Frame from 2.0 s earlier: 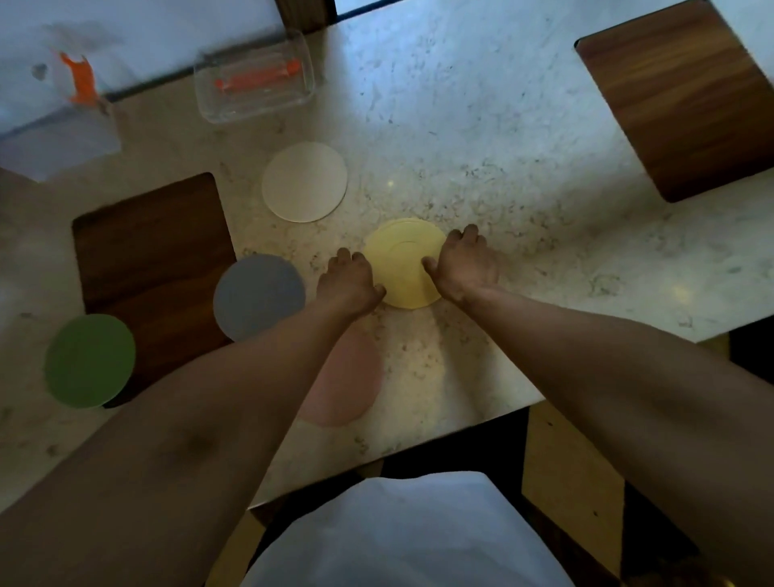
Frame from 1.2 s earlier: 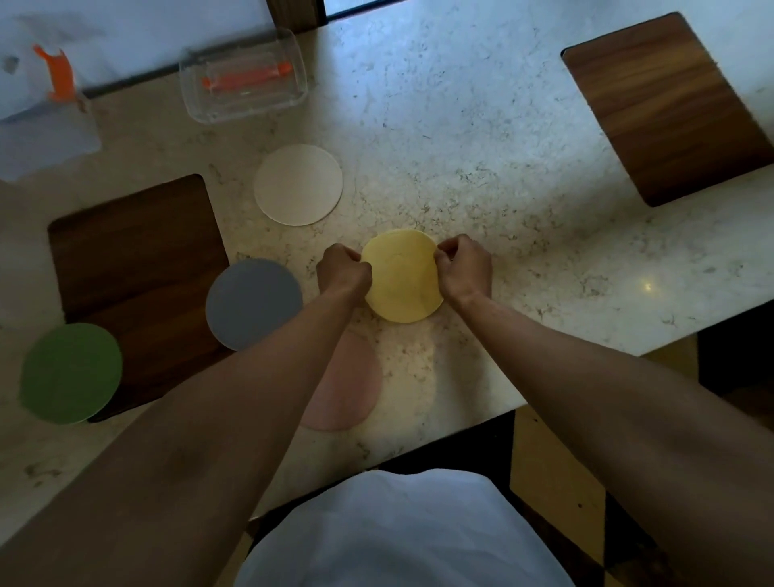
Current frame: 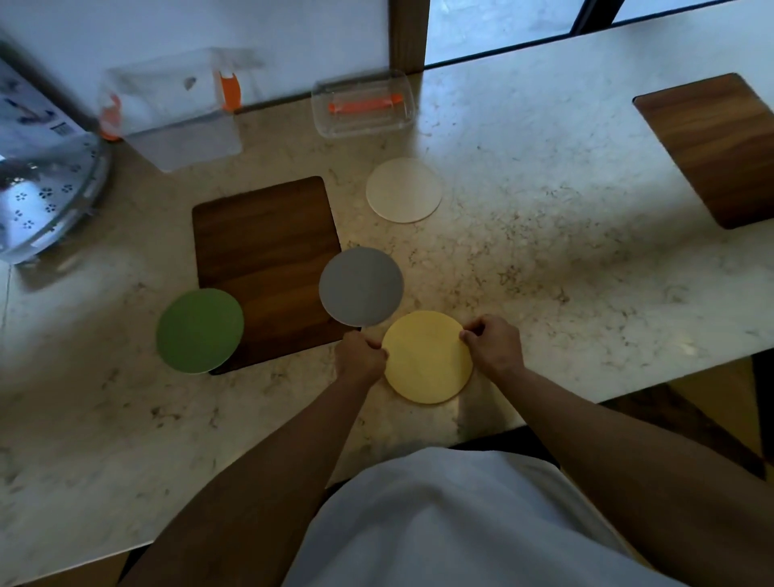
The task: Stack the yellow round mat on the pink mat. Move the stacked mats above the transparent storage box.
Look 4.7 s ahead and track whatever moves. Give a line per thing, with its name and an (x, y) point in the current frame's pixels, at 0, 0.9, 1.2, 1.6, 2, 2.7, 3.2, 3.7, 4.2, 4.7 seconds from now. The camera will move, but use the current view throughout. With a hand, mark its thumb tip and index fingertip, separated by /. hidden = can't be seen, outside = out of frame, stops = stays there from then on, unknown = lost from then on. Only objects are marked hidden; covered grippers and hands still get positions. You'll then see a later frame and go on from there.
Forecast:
yellow round mat: (427, 357) (429, 358) (430, 361) (430, 361) (390, 326) (359, 286) (359, 285) (360, 286) (362, 279) (391, 202)
left hand: (388, 352)/(383, 348) (380, 355)/(374, 354) (382, 358)/(377, 358) (394, 362)/(388, 356) (352, 332)/(353, 328) (324, 295)/(317, 288) (322, 291)/(317, 288) (322, 288)/(321, 291) (325, 275)/(323, 278) (356, 199)/(352, 198)
right hand: (462, 331)/(464, 330) (476, 339)/(471, 341) (476, 342)/(473, 345) (464, 344)/(466, 351) (425, 302)/(426, 302) (392, 264)/(391, 264) (396, 263)/(396, 260) (393, 263)/(396, 272) (398, 262)/(398, 272) (428, 187)/(425, 187)

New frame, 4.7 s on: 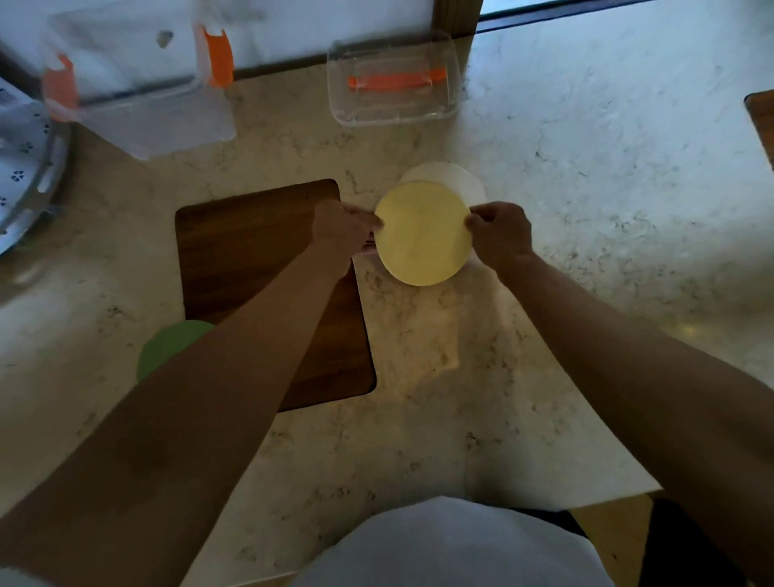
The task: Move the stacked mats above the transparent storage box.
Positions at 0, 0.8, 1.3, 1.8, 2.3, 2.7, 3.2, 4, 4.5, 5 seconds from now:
yellow round mat: (423, 234) (436, 208) (442, 208) (444, 209) (447, 211) (449, 217) (413, 265) (216, 382) (171, 384) (178, 376)
left hand: (379, 226)/(374, 223) (395, 203)/(388, 200) (399, 197)/(391, 198) (397, 200)/(384, 194) (400, 198)/(380, 192) (408, 205)/(391, 201) unknown
right hand: (472, 216)/(467, 213) (487, 188)/(484, 187) (492, 187)/(489, 192) (495, 190)/(494, 194) (489, 191)/(493, 207) (498, 204)/(493, 213) (465, 247)/(460, 246) (248, 343)/(253, 347) (212, 344)/(219, 345) (221, 340)/(227, 340)

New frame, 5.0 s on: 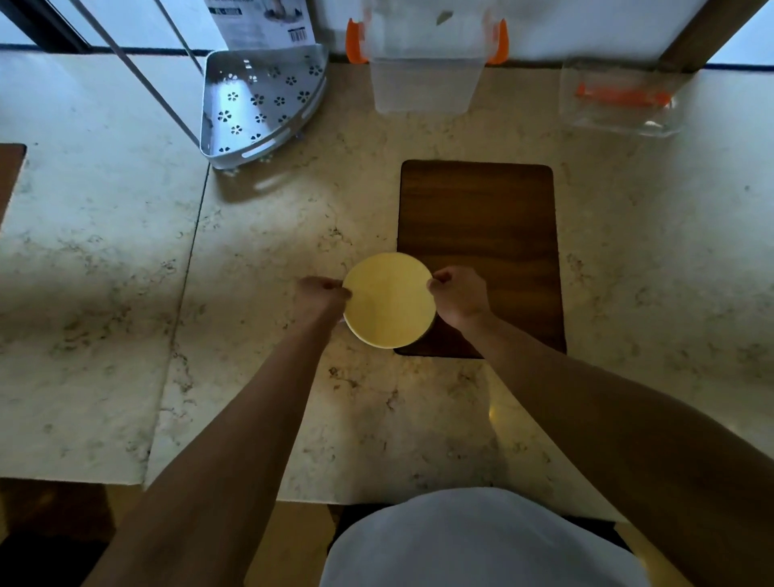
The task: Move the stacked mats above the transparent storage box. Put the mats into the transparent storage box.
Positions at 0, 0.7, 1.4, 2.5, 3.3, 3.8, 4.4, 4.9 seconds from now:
yellow round mat: (389, 300) (389, 300) (392, 301) (397, 302) (461, 165) outside outside (431, 11)
left hand: (344, 299)/(352, 293) (350, 302)/(343, 308) (352, 301)/(342, 300) (373, 285)/(357, 287) (429, 147)/(419, 138) outside outside (389, 6)/outside
right hand: (432, 279)/(430, 282) (438, 285)/(435, 290) (444, 290)/(443, 295) (434, 282)/(434, 290) (507, 148)/(514, 154) outside outside (472, 8)/outside

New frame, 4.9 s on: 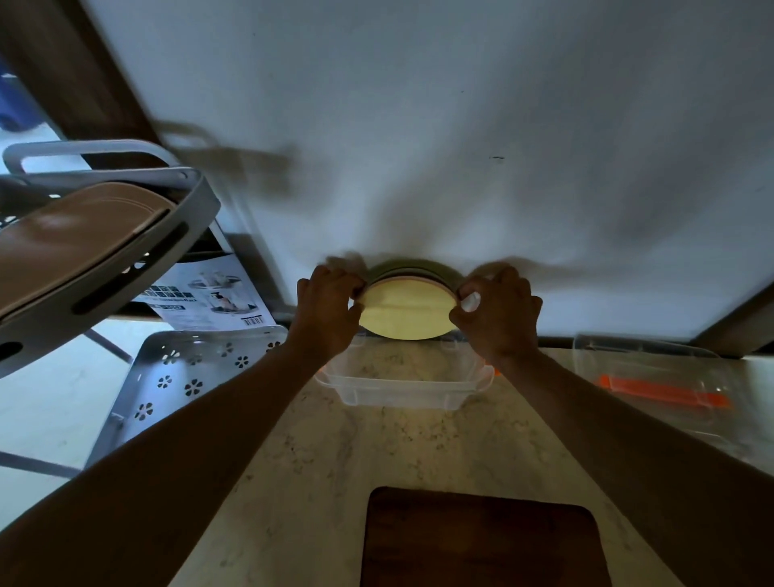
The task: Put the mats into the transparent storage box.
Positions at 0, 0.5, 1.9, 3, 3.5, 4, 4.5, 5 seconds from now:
left hand: (359, 303)/(361, 291) (352, 305)/(359, 291) (355, 306)/(359, 295) (352, 310)/(358, 299) (355, 304)/(356, 296) (361, 302)/(353, 294) (342, 309)/(344, 291) (267, 385)/(256, 348)
right hand: (456, 309)/(461, 296) (451, 310)/(461, 300) (452, 310)/(463, 304) (450, 311)/(462, 307) (455, 307)/(463, 299) (454, 306)/(466, 298) (464, 312)/(470, 295) (486, 392)/(498, 315)

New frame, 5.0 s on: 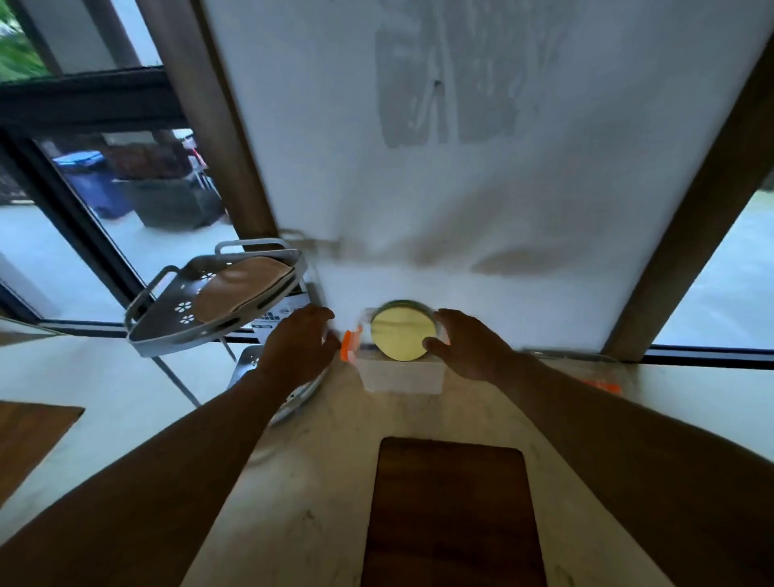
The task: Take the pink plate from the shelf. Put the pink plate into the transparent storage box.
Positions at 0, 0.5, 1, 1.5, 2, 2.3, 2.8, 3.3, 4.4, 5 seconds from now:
pink plate with Exquisite lettering: (241, 287) (241, 287) (254, 280) (246, 288) (243, 224) (244, 260) (359, 298) (410, 308) (398, 313) (401, 334)
left hand: (333, 333)/(328, 321) (201, 350)/(197, 325) (234, 302)/(233, 285) (261, 287)/(267, 278) (218, 246)/(216, 239) (191, 193)/(182, 178) (261, 244)/(260, 243) (345, 258)/(348, 258) (347, 293)/(354, 295) (362, 322)/(368, 311)
right hand: (425, 339)/(436, 311) (312, 340)/(327, 316) (264, 279)/(280, 295) (280, 259)/(283, 274) (228, 202)/(233, 218) (203, 168)/(213, 186) (311, 179)/(319, 199) (441, 227)/(446, 240) (417, 296)/(424, 293) (423, 315)/(431, 316)

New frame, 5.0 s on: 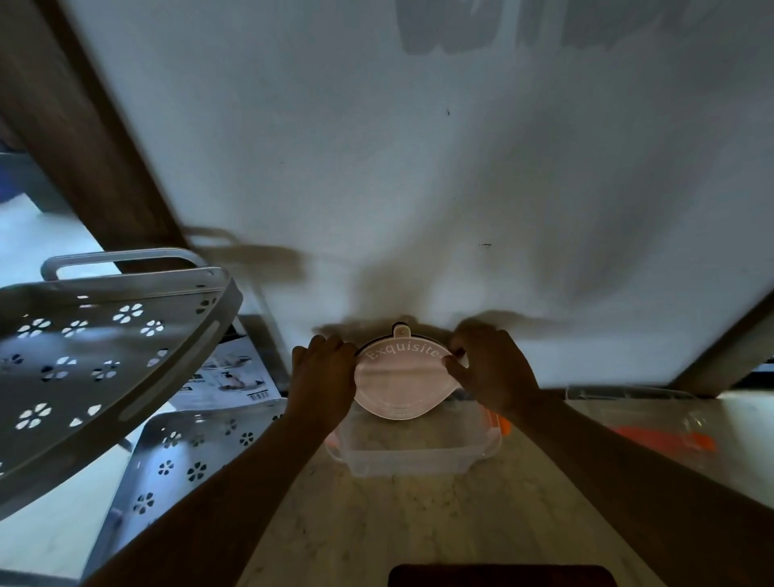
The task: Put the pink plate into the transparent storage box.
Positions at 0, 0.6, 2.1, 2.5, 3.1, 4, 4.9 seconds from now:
left hand: (347, 372)/(354, 353) (355, 370)/(364, 339) (367, 376)/(368, 361) (362, 360)/(367, 351) stops
right hand: (444, 360)/(455, 360) (450, 360)/(454, 346) (445, 375)/(447, 357) (441, 364)/(445, 349) (439, 369)/(435, 357) (438, 367)/(438, 356) (439, 375)/(435, 362)

